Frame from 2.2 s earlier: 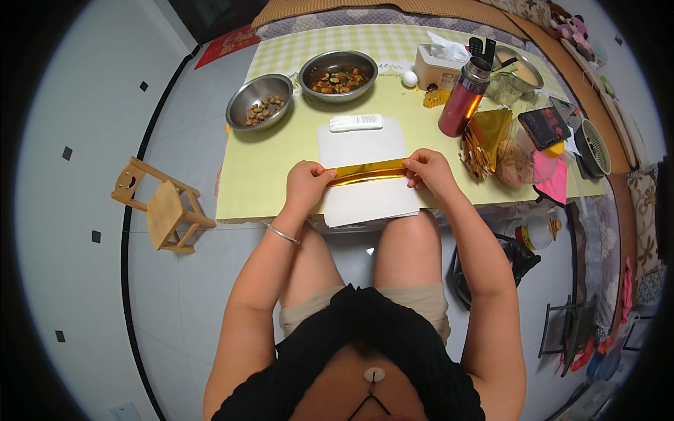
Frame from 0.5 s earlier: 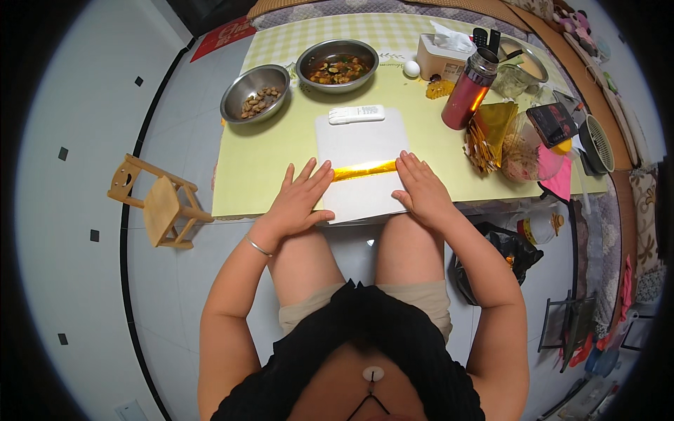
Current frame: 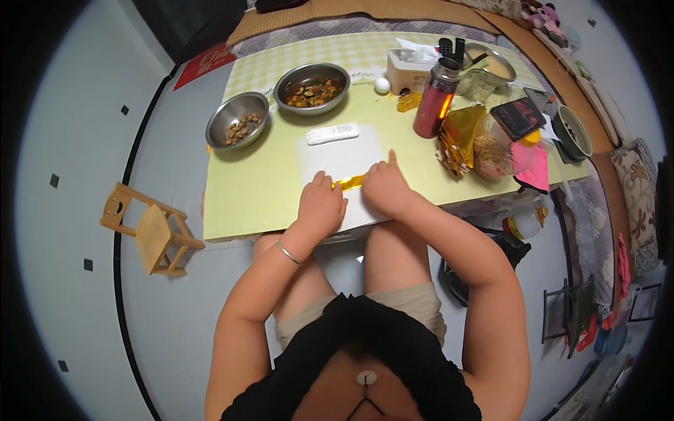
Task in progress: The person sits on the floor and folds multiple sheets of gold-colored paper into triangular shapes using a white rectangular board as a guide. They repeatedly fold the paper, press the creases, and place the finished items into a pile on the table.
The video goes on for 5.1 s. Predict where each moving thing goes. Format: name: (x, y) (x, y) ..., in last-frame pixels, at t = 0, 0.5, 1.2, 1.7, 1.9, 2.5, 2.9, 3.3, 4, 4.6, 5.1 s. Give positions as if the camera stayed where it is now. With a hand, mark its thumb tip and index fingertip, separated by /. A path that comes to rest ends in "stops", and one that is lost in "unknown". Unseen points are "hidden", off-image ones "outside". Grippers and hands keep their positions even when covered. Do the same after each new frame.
gold foil paper sheet: (351, 185) (359, 177) (346, 185) (341, 187) (341, 188) (342, 190) (350, 187) (356, 183) (353, 147) (353, 188) (357, 198)
left hand: (346, 202)/(337, 188) (348, 177)/(341, 175) (338, 200)/(333, 176) (324, 199)/(321, 178) (322, 197)/(317, 174) (307, 196)/(306, 175) (362, 228)/(336, 185) (343, 197)/(336, 194) (326, 142)/(325, 144) (318, 177)/(332, 175) (359, 231)/(355, 188)
right hand: (372, 185)/(375, 181) (367, 171)/(368, 168) unknown

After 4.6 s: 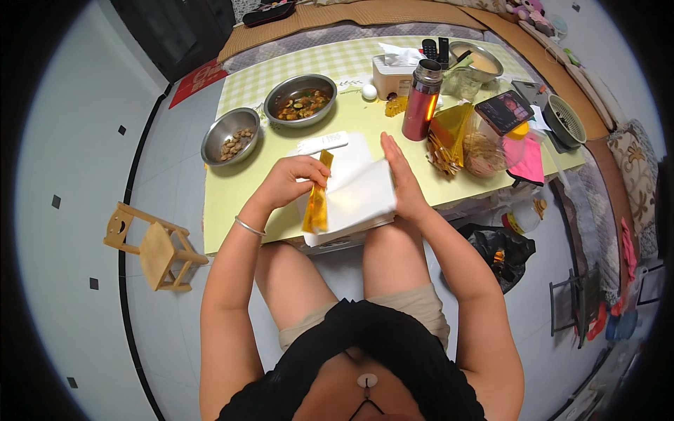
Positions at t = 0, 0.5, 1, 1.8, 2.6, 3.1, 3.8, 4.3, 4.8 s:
left hand: (311, 187)/(324, 184) (354, 237)/(348, 196) (316, 247)/(327, 229) (309, 202)/(304, 203) (307, 190)/(300, 192) (306, 189)/(299, 189) (347, 229)/(334, 192) (350, 233)/(345, 196) (339, 244)/(322, 198)
right hand: (370, 189)/(380, 141) (372, 226)/(365, 211) (373, 237)/(362, 224) (365, 193)/(372, 191) (365, 189)/(374, 192) (367, 184)/(375, 184) (370, 182)/(379, 185) (373, 181)/(378, 170) (359, 223)/(360, 189)

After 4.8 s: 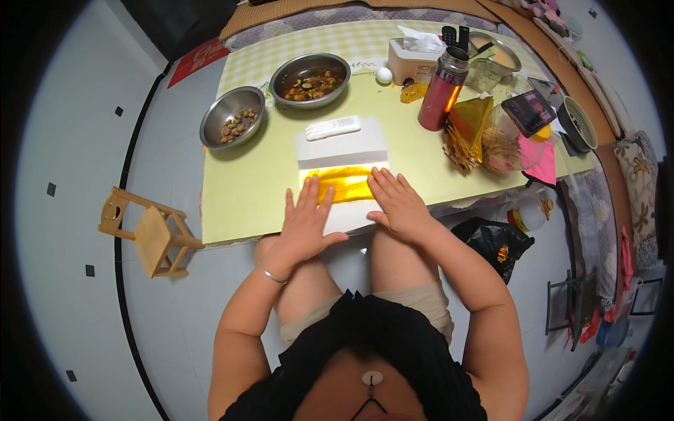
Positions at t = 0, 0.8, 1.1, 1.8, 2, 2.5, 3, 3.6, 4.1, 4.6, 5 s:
gold foil paper sheet: (345, 183) (342, 168) (346, 168) (341, 165) (342, 166) (338, 181) (339, 189) (340, 192) (338, 186) stops
left hand: (346, 236)/(329, 186) (363, 189)/(355, 190) (354, 181)/(346, 189) (355, 178)/(345, 183) (353, 179)/(345, 183) (307, 213)/(319, 195) (315, 225)/(322, 211) (322, 224)/(326, 213) (316, 195)/(316, 175) (323, 183)/(318, 159) (325, 181)/(321, 160)
right hand: (369, 214)/(370, 178) (382, 179)/(380, 175) (376, 167)/(382, 166) (358, 209)/(361, 168) (355, 212)/(357, 170) (365, 224)/(348, 195) (368, 217)/(354, 200) (364, 211)/(362, 201) (339, 203)/(348, 197) (344, 198)/(350, 192) (343, 199)/(339, 179)

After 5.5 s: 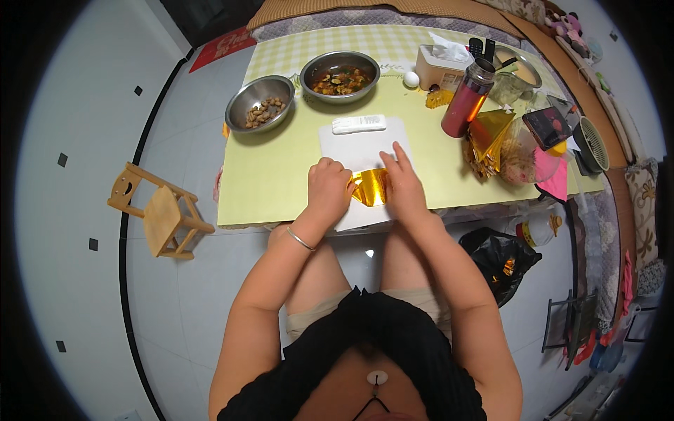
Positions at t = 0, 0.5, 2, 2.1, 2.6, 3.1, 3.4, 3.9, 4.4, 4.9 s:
gold foil paper sheet: (369, 187) (371, 189) (365, 181) (364, 168) (366, 163) (366, 163) (368, 167) (379, 178) (442, 147) (482, 139)
left hand: (352, 185)/(349, 177) (355, 184)/(360, 169) (334, 194)/(333, 187) (329, 184)/(326, 180) (325, 178)/(321, 176) (322, 176)/(321, 173) (322, 178)/(322, 171) (337, 191)/(339, 185) (425, 159)/(423, 160) (467, 153)/(464, 155)
right hand: (388, 179)/(382, 154) (388, 179)/(373, 162) (399, 184)/(399, 173) (399, 175)/(401, 171) (403, 170)/(406, 167) (409, 173)/(409, 170) (412, 174)/(409, 171) (417, 185)/(413, 182) (497, 183)/(491, 173) (467, 209)/(462, 203)

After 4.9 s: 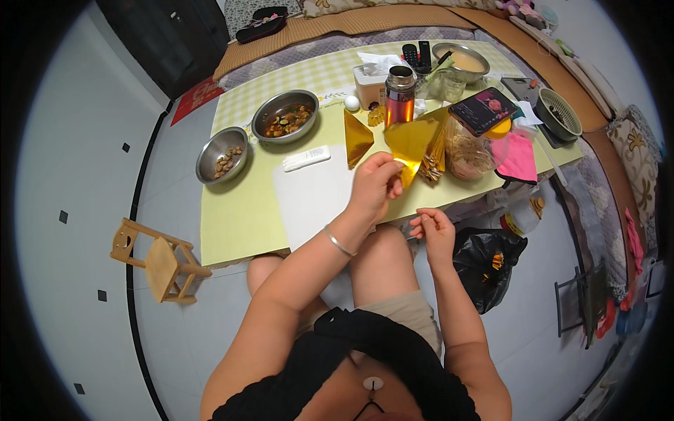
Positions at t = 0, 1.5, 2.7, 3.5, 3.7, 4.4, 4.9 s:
gold foil paper sheet: (411, 144) (435, 129) stops
folded gold paper triangle: (357, 138) (367, 142) (330, 211) (326, 221) stops
left hand: (399, 162)/(397, 165) (352, 148)/(347, 139) (308, 213)/(307, 209) (307, 242)/(303, 228) (301, 234)/(296, 225) (302, 236)/(295, 228) (296, 231)/(289, 220)
right hand: (424, 216)/(417, 211) (385, 230)/(383, 219) (351, 215)/(357, 210) (361, 237)/(357, 216) (362, 228)/(362, 210) (360, 227)/(363, 215) (356, 225)/(357, 216)

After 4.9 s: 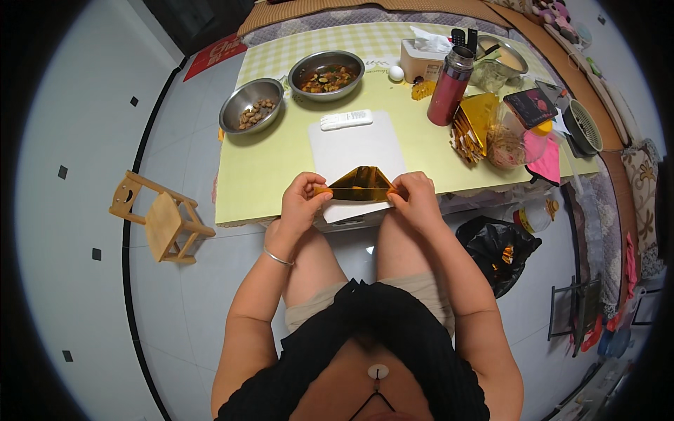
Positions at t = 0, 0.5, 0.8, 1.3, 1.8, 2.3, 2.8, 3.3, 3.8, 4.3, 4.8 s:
folded gold paper triangle: (361, 185) (359, 167) (357, 168) (356, 178) (375, 198) (389, 203) (392, 213) (432, 151) (479, 121) (479, 112) (480, 110)
left hand: (329, 193)/(323, 181) (321, 183)/(306, 182) (320, 184)/(311, 174) (317, 188)/(314, 184) (325, 201)/(332, 195) (339, 193)/(344, 190) (346, 193)/(353, 191) (368, 178)/(367, 140) (353, 203)/(357, 184) (354, 195)/(357, 182) (329, 179)/(332, 172)
right hand: (393, 195)/(396, 186) (402, 176)/(409, 169) (399, 178)/(401, 167) (395, 186)/(395, 179) (419, 188)/(417, 181) (431, 198)/(430, 188) (432, 208)/(429, 195) (458, 186)/(458, 182) (489, 144)/(486, 143) (482, 129)/(479, 130) (488, 135)/(496, 127)

